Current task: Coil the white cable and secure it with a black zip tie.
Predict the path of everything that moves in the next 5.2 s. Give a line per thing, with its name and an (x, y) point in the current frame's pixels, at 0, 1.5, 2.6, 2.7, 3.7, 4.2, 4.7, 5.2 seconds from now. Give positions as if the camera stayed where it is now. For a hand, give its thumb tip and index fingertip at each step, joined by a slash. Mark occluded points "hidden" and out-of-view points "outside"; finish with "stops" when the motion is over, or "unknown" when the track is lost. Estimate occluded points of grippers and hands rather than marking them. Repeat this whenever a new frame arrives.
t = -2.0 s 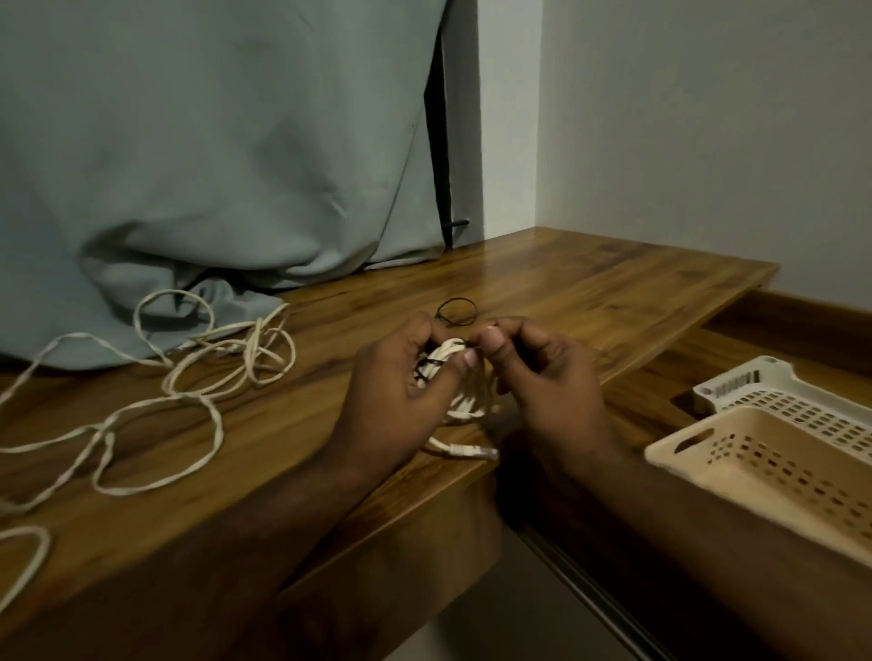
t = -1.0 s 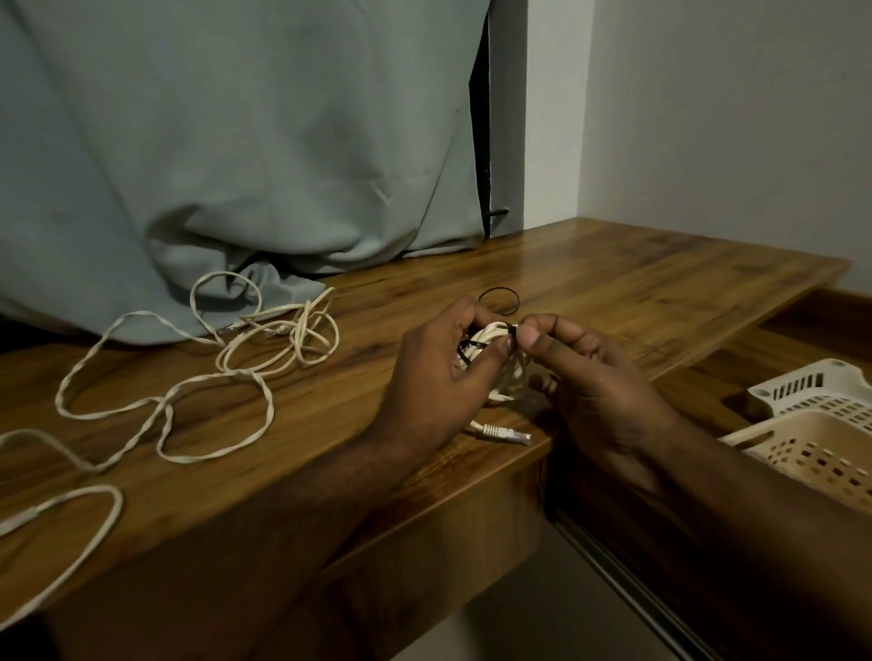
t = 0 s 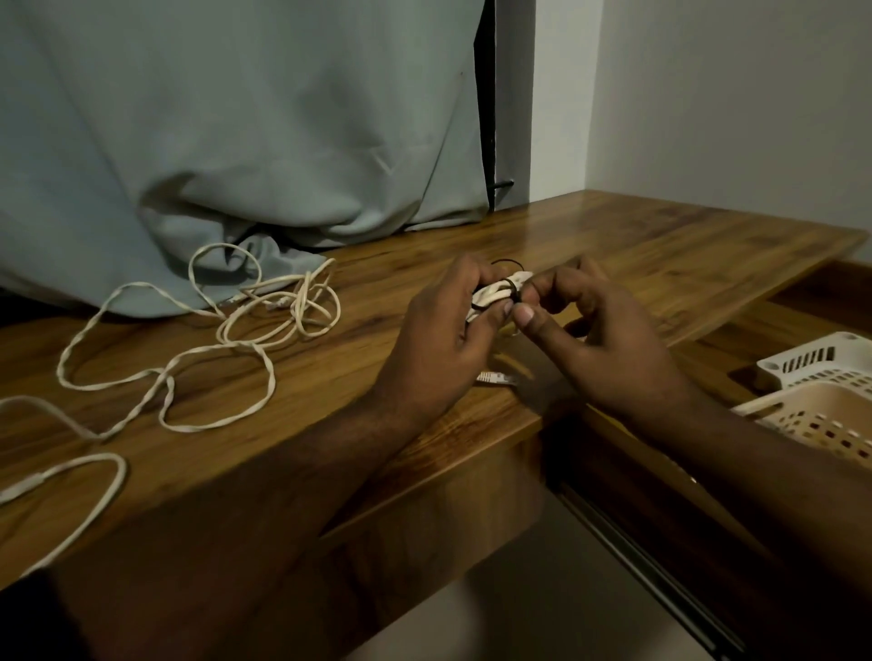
white cable: (493, 300) (525, 326) (518, 332) stops
left hand: (506, 299)/(501, 290) (513, 295)/(513, 295) (514, 304)/(511, 304) (512, 305)/(510, 304) (515, 311)/(512, 304) stops
right hand: (517, 308)/(519, 306) (544, 287)/(545, 274) (535, 308)/(544, 303) (538, 312)/(544, 303) (560, 298)/(553, 295) (560, 301)/(551, 295) (555, 296)/(551, 288) (551, 301)/(550, 296)

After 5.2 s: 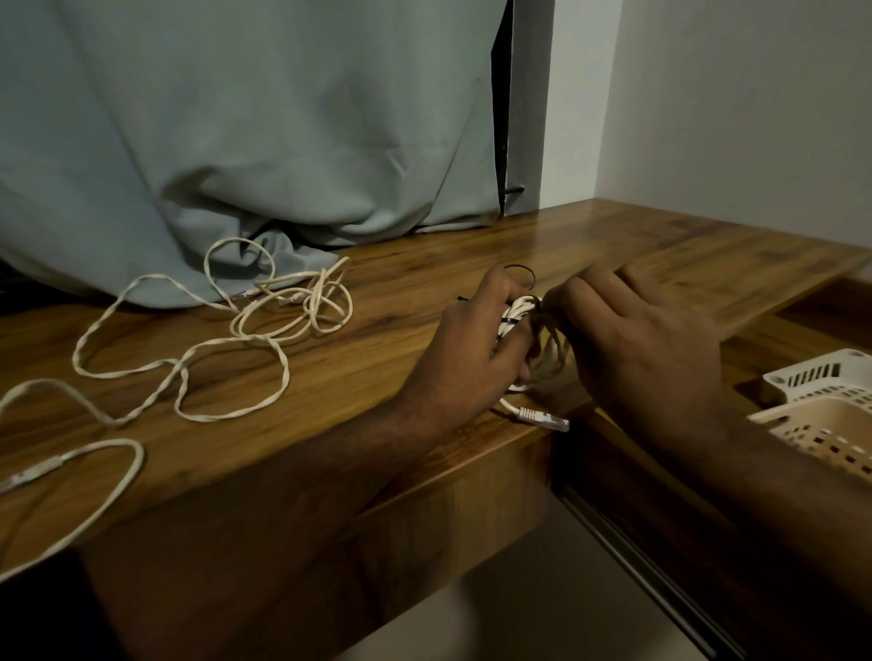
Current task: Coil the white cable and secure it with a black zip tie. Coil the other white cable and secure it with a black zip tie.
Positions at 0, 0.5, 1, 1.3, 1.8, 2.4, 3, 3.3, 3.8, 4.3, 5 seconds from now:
white cable: (531, 337) (529, 330) (517, 327) (517, 333) (567, 290) (522, 325) (512, 310) stops
black zip tie: (537, 303) (537, 303) (527, 318) (516, 325) (549, 288) (501, 336) (483, 334) stops
white twisted cable: (180, 365) (180, 365) (180, 365) (180, 365) (180, 365) (180, 365) (180, 365) (180, 365) (180, 365) (116, 376) (108, 417)
left hand: (525, 318)/(526, 312) (534, 324)/(531, 289) (516, 324)/(523, 273) (502, 331)/(518, 271) (498, 315)/(485, 274) (463, 328)/(462, 334) (402, 283)/(394, 302) (355, 354)/(349, 352) (185, 389)/(162, 376) (127, 326)/(134, 332) (179, 370)/(172, 360)
right hand: (566, 307)/(564, 302) (561, 312)/(561, 297) (527, 347)/(542, 276) (525, 369)/(531, 327) (585, 314)/(597, 298) (561, 367)/(552, 317) (491, 394)/(480, 375) (469, 398)/(484, 384) (216, 391)/(222, 339) (265, 341)/(300, 344) (169, 439)/(193, 458)

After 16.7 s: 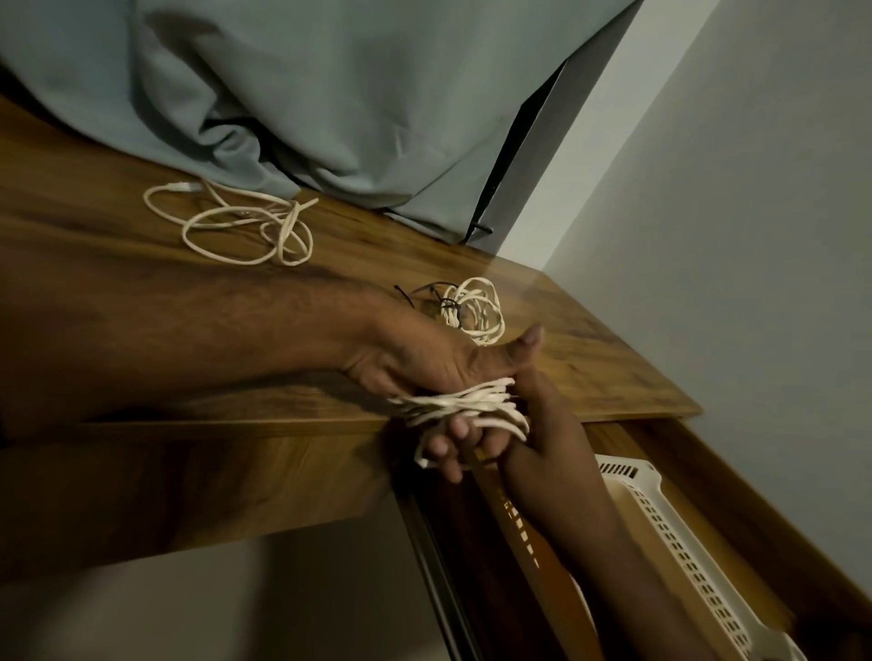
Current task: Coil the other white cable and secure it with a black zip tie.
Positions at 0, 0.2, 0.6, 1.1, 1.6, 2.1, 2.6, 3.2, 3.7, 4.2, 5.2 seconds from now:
white cable: (473, 309) (473, 309) (473, 309) (473, 309) (473, 309) (473, 309) (476, 300) (504, 318) (518, 319) stops
black zip tie: (450, 309) (450, 309) (450, 309) (450, 309) (450, 309) (450, 309) (450, 303) (482, 311) (495, 312) stops
white twisted cable: (466, 409) (498, 405) (479, 391) (449, 378) (424, 335) (385, 323) (387, 323) (366, 308) (369, 308) (373, 308) (470, 366)
black zip tie: (436, 286) (436, 286) (436, 286) (436, 286) (436, 286) (436, 286) (436, 286) (436, 286) (436, 286) (457, 263) (580, 342)
right hand: (470, 418)/(474, 380) (509, 419)/(508, 392) (490, 401)/(495, 366) (477, 399)/(477, 359) (464, 390)/(451, 360) (423, 315)/(430, 356) (430, 338)/(439, 331) (423, 328)/(448, 311) (429, 294)/(434, 287) (432, 298)/(438, 300) (579, 402)/(555, 413)

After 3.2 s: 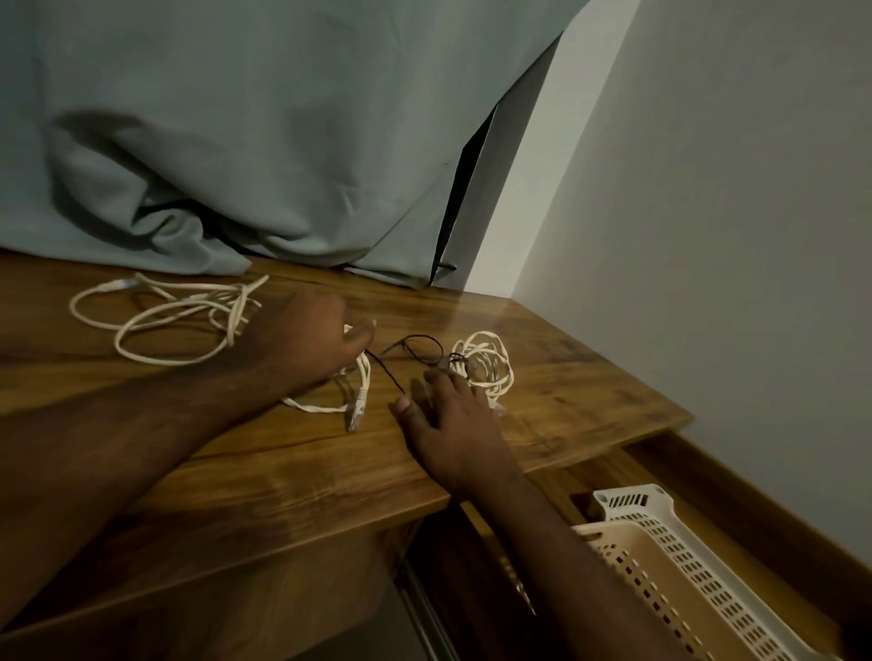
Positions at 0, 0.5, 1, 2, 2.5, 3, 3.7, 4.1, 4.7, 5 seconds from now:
white twisted cable: (334, 384) (337, 384) (341, 384) (454, 447) (433, 470) (484, 534) (452, 555) (449, 554) (454, 552) (451, 536)
black zip tie: (420, 346) (420, 346) (423, 318) (568, 401) (634, 414) (596, 440) (549, 473) (545, 479) (551, 479) (554, 471)
left hand: (376, 313)/(337, 341) (378, 311)/(337, 335) (381, 309)/(339, 339) (496, 371)/(457, 414) (493, 386)/(447, 421) (545, 449)/(539, 435) (529, 505)/(519, 526) (529, 501)/(508, 532) (528, 501)/(525, 525) (516, 483)/(515, 506)
right hand: (398, 397)/(423, 370) (398, 359)/(404, 346) (403, 359)/(410, 359) (578, 476)/(553, 480) (628, 441)/(599, 467) (543, 483)/(530, 508) (595, 445)/(561, 460) (585, 461)/(569, 432) (579, 483)/(568, 462) (591, 473)/(580, 453)

